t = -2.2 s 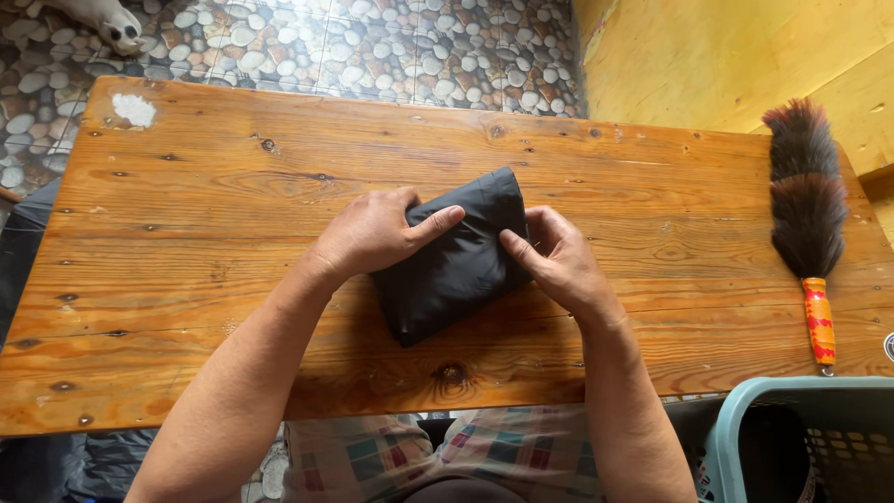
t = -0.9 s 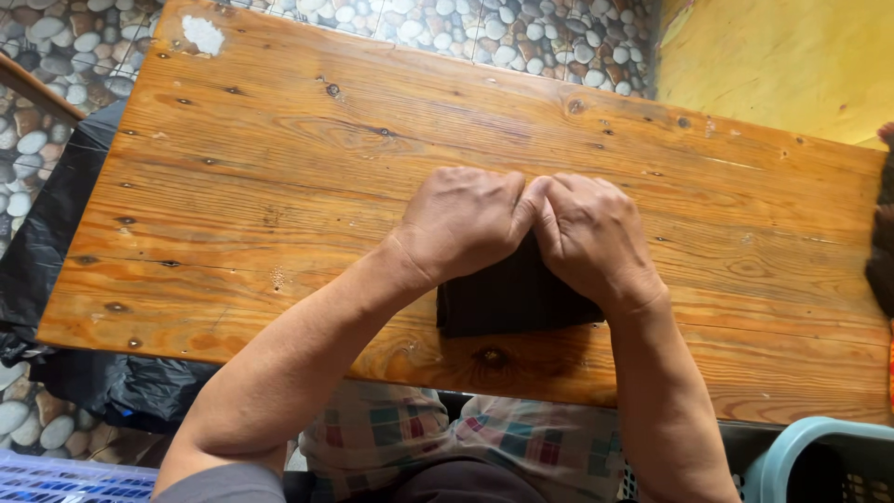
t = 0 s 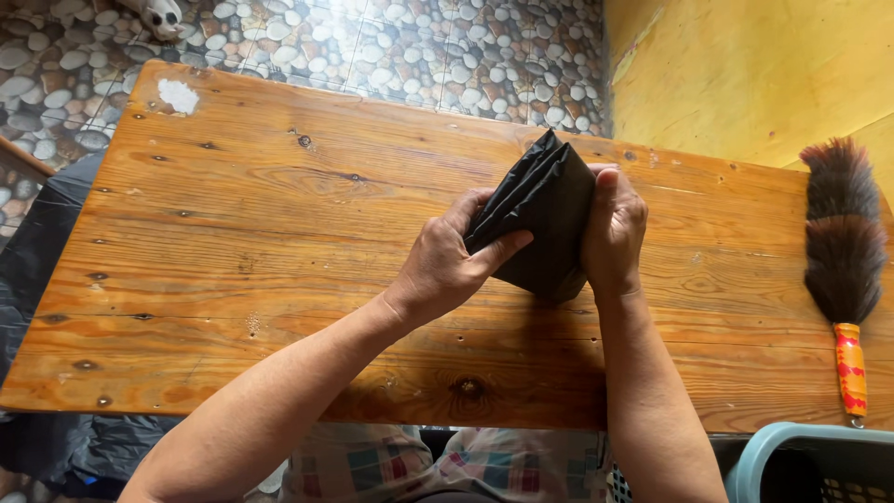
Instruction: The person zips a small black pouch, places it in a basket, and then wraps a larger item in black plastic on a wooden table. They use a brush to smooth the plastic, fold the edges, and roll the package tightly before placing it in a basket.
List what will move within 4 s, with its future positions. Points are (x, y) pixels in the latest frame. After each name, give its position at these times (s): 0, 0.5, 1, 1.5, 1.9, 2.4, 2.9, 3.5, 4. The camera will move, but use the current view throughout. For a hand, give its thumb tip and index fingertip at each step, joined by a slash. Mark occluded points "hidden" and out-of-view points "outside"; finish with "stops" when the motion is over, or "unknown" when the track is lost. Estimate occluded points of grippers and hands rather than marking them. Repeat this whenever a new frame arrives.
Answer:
folded black plastic bundle: (539, 217) (531, 247) (510, 271) (509, 272) (508, 252) (503, 216) (507, 221) (533, 261) (528, 258)
left hand: (524, 237)/(509, 202) (518, 238)/(474, 150) (521, 243)/(491, 188) (509, 233)/(491, 188) (509, 209)/(499, 208) (483, 172)/(469, 182) (487, 174)/(472, 179) (538, 234)/(518, 202) (530, 254)/(512, 214)
right hand: (612, 171)/(574, 177) (548, 184)/(562, 208) (508, 193)/(531, 222) (506, 195)/(532, 221) (528, 191)/(544, 210) (565, 170)/(556, 203) (559, 171)/(593, 152) (534, 203)/(525, 195) (513, 197)/(527, 207)

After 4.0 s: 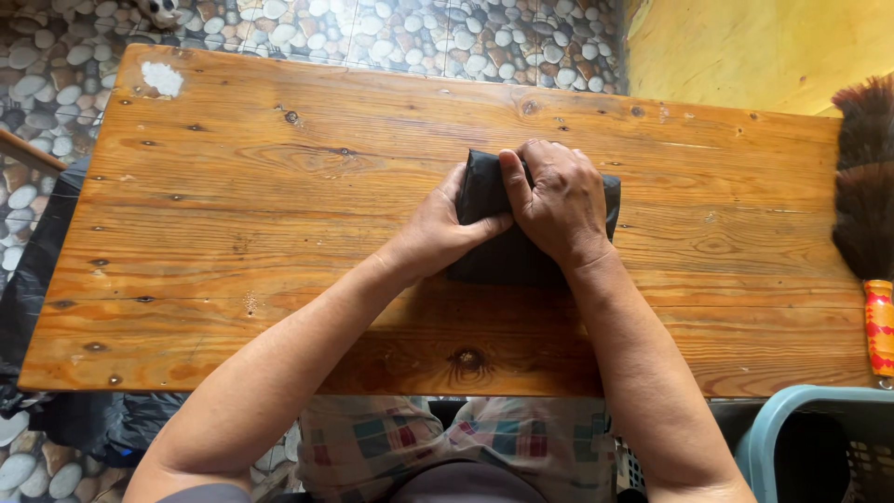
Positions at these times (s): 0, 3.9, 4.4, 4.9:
folded black plastic bundle: (522, 224) hidden hidden (476, 199)
left hand: (522, 219)/(504, 178) outside outside outside

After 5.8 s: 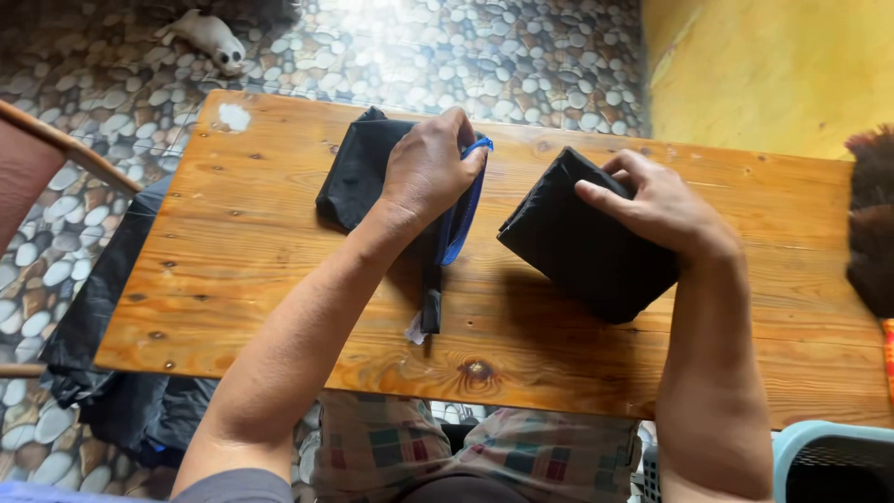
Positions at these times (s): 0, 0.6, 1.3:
folded black plastic bundle: (594, 238) (609, 231) (571, 257)
black pouch with blue zipper: (380, 182) (442, 171) (439, 118)
left hand: (482, 152)/(470, 144) (550, 143)/(534, 141) (564, 177)/(552, 169)
right hand: (579, 203)/(591, 190) (610, 193)/(631, 166) (554, 219)/(573, 178)

